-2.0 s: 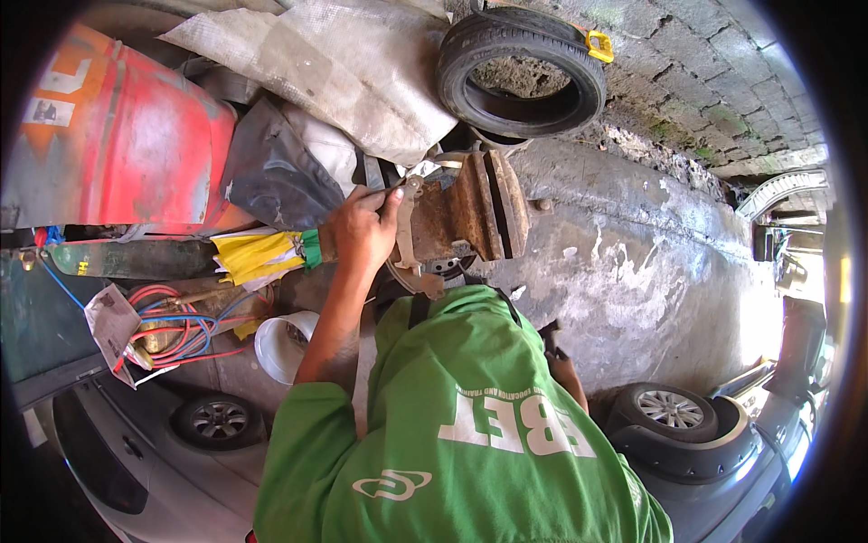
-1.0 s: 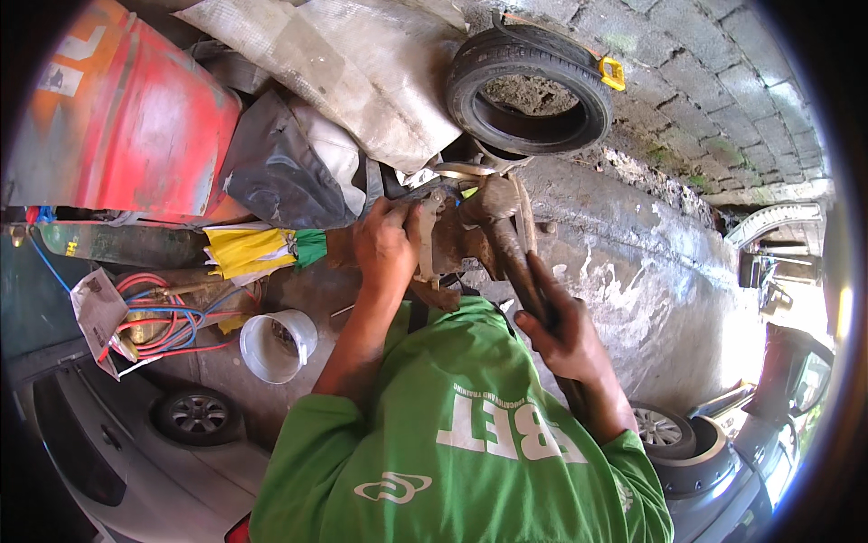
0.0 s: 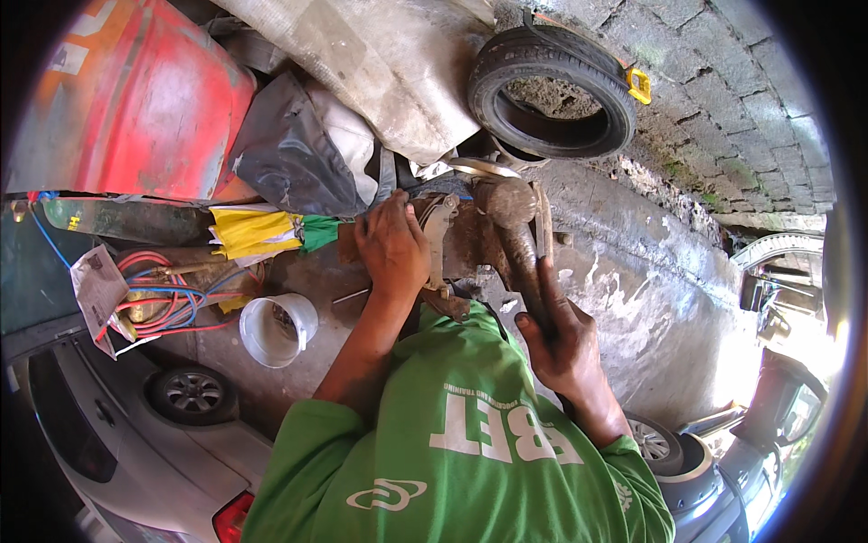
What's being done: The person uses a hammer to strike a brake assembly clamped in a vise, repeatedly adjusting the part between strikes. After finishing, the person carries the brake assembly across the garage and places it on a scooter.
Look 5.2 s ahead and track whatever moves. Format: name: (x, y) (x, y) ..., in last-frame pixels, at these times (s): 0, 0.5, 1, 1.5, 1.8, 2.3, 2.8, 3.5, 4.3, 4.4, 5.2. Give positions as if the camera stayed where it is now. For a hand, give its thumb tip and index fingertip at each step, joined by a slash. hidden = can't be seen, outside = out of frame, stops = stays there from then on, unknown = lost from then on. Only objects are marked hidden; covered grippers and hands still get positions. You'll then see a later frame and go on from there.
rusty sledge hammer: (522, 254) (538, 247) (505, 253) (491, 262) (498, 261) (489, 264) (477, 275) (495, 264) (475, 271) (476, 272) (472, 285)
curved brake shoe assembly: (434, 250) (428, 249) (430, 248) (429, 244) (425, 248) (423, 258) (426, 264) (424, 259) (418, 263) stops
left hand: (408, 211)/(404, 195) (403, 206)/(404, 190) (447, 204)/(437, 195) (418, 271)/(395, 259) (429, 282)/(427, 294) (415, 289)/(432, 301) (400, 279)/(440, 301) (437, 296)/(446, 293) (432, 299)/(453, 296) (434, 300)/(453, 297) (434, 320)/(450, 305)
right hand: (519, 321)/(538, 258) (531, 322)/(555, 259) (510, 317)/(523, 260) (503, 320)/(513, 263) (508, 321)/(520, 261) (506, 336)/(515, 274) (494, 337)/(501, 277) (508, 337)/(520, 269) (492, 332)/(497, 270) (492, 331)/(497, 271) (491, 341)/(495, 280)

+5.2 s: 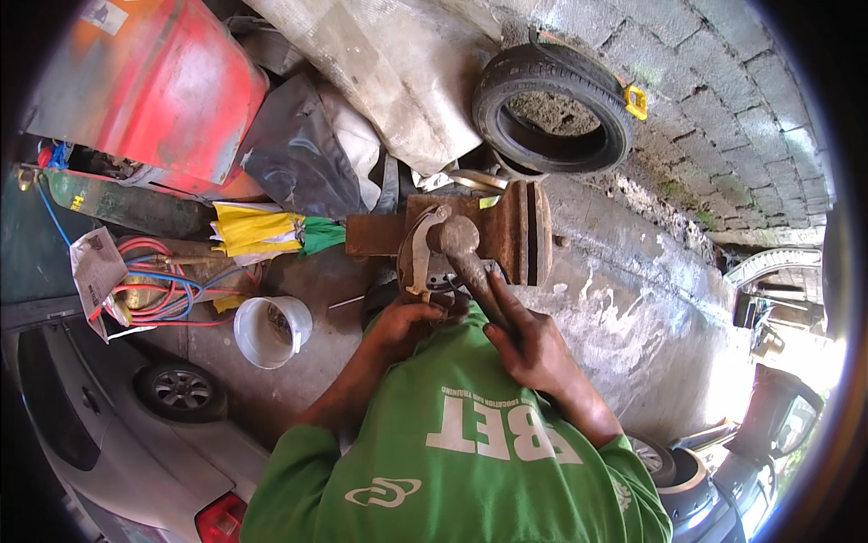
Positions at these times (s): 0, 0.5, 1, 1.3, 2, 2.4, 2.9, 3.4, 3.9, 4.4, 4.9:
rusty sledge hammer: (475, 276) (499, 270) (505, 278) (552, 271) (551, 290) (525, 261) (540, 260) (540, 260) stops
curved brake shoe assembly: (418, 255) (437, 259) (436, 258) (437, 256) (436, 250) (422, 253) (417, 246) (403, 235) (400, 212) (400, 212) (408, 212)
left hand: (435, 314)/(451, 301) (435, 318)/(450, 307) (433, 323)/(456, 306) (434, 326)/(459, 306) (432, 313)/(459, 301) (416, 312)/(441, 300) (400, 267)/(402, 273) (380, 247)/(415, 271) (383, 228)/(418, 252) stops
right hand: (493, 331)/(498, 271) (510, 318)/(521, 264) (510, 325)/(521, 270) (548, 328)/(573, 271) (531, 330)/(569, 262) (532, 316)/(545, 268) (543, 313)/(554, 273) (546, 307)/(553, 270) (539, 307)/(548, 273) stops

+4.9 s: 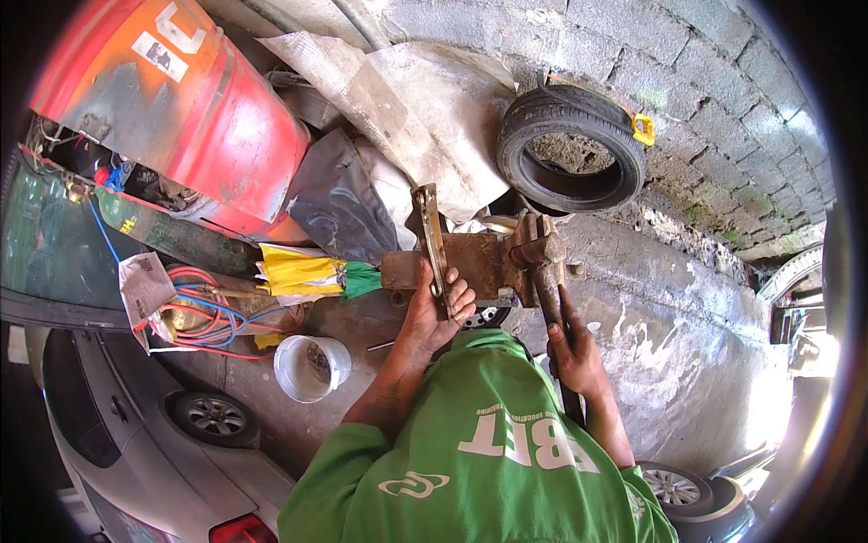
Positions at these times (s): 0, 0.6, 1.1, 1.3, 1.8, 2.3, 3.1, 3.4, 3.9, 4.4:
curved brake shoe assembly: (434, 247) (436, 246) (452, 243) (444, 243) (439, 285) (435, 272) (430, 267) (434, 267) (434, 270) (430, 286)
left hand: (417, 260)/(448, 282) (420, 259)/(450, 281) (433, 265)/(454, 280) (430, 267)/(452, 283) (411, 285)/(429, 302) (406, 261)/(405, 273) (395, 262)/(403, 246) (397, 265)/(404, 246) (414, 255)/(411, 241) (379, 242)/(389, 236)

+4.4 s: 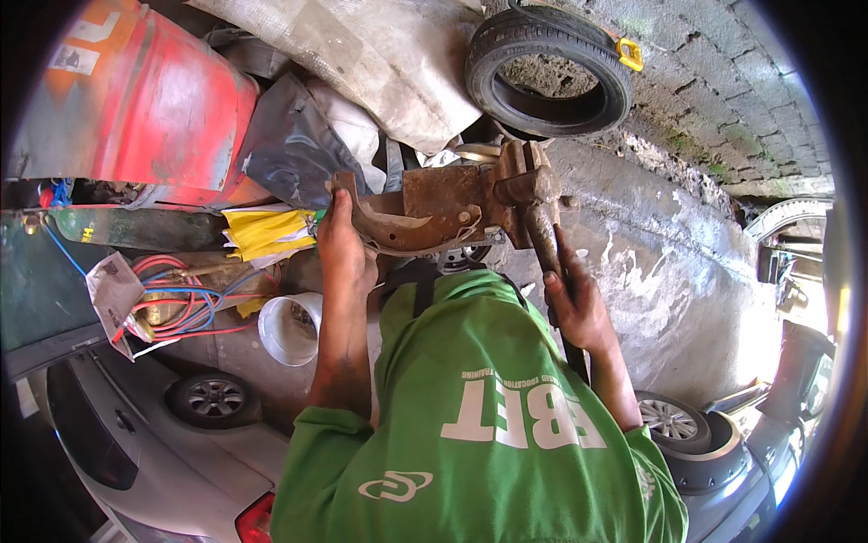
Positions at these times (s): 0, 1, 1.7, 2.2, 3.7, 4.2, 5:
rusty sledge hammer: (540, 228) (539, 236) (539, 228) (540, 227) (535, 231) (485, 248) (476, 258)
curved brake shoe assembly: (404, 232) (406, 241) (395, 220) (386, 215) (431, 211) stops
left hand: (338, 191)/(351, 181) (352, 197)/(349, 187) (321, 221)/(369, 198) (308, 197)/(346, 203) (436, 261)/(417, 223) (453, 261)/(415, 212) (446, 255)/(409, 215)
right hand: (550, 283)/(560, 230) (549, 283)/(558, 233) (549, 280)/(558, 233) (550, 278)/(558, 231) (545, 284)/(555, 236) (507, 300)/(506, 241) (501, 302)/(496, 248)

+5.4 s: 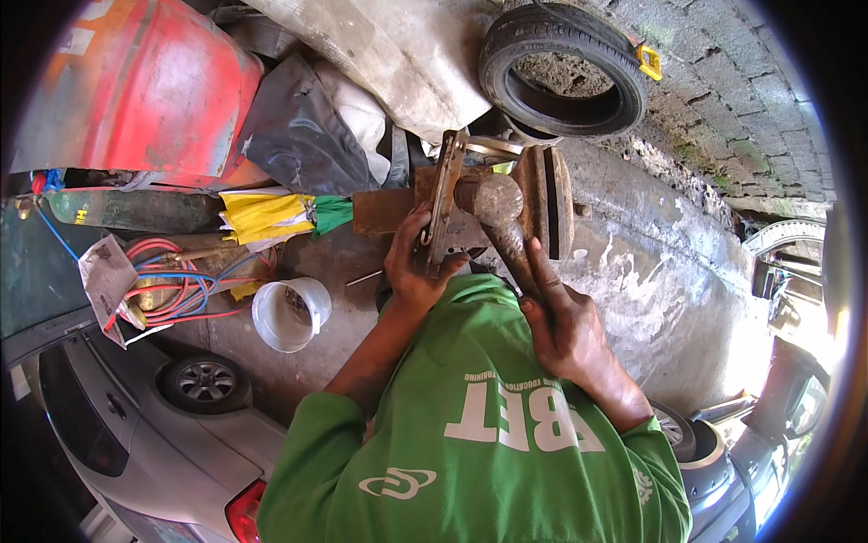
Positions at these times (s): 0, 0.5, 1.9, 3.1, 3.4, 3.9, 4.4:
rusty sledge hammer: (510, 247) (494, 248) (491, 258) (511, 257) stops
left hand: (467, 260)/(426, 214) (467, 286)/(441, 218) (472, 102)/(483, 155) (426, 117)/(468, 135) (412, 126)/(452, 127) (409, 129)/(449, 129) (415, 131)/(451, 134)
right hand: (525, 304)/(535, 238) (516, 305)/(518, 241) (509, 303)/(512, 246) (522, 313)/(532, 258) (522, 309)/(528, 260) (523, 304)/(533, 250) (524, 302)/(534, 250)

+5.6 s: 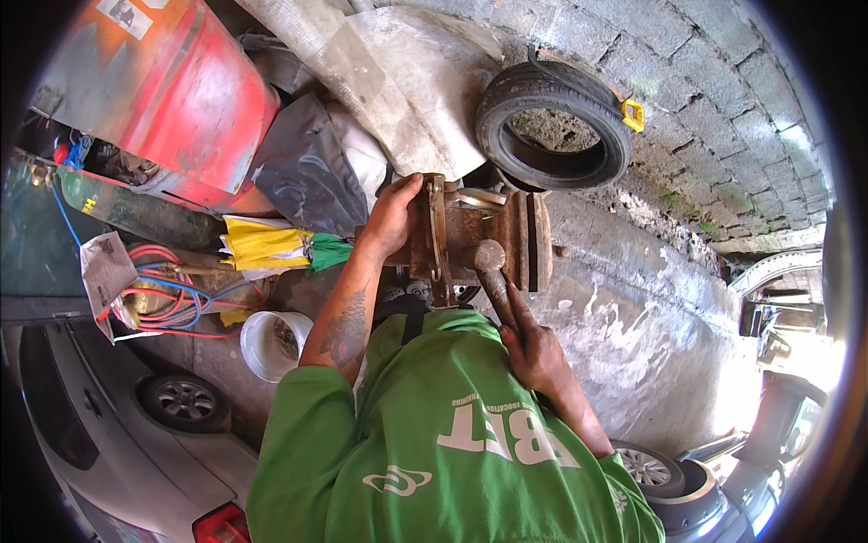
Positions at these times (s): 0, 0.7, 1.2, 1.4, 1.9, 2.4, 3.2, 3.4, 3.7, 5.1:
rusty sledge hammer: (495, 288) (497, 286) (496, 288) (497, 288) (506, 275) (475, 257) (525, 237) (504, 255) (524, 237) (512, 267)
curved brake shoe assembly: (435, 239) (437, 239) (436, 240) (432, 233) (396, 251) (399, 249) (421, 257) (421, 256) (420, 257) (427, 254)
left hand: (417, 174)/(443, 179) (417, 175)/(443, 178) (468, 315)/(441, 248) (465, 285)/(442, 242) (354, 211)/(363, 211) (363, 213)/(359, 195) (407, 197)/(376, 190) (406, 196)/(374, 188) (407, 196)/(372, 188) (398, 197)/(392, 189)
right hand: (506, 336)/(514, 288) (505, 331)/(514, 283) (504, 335)/(514, 286) (506, 331)/(516, 282) (515, 324)/(526, 274) (486, 305)/(496, 251) (532, 296)/(547, 239) (510, 311)/(522, 250) (532, 299)/(544, 237) (521, 324)/(532, 266)

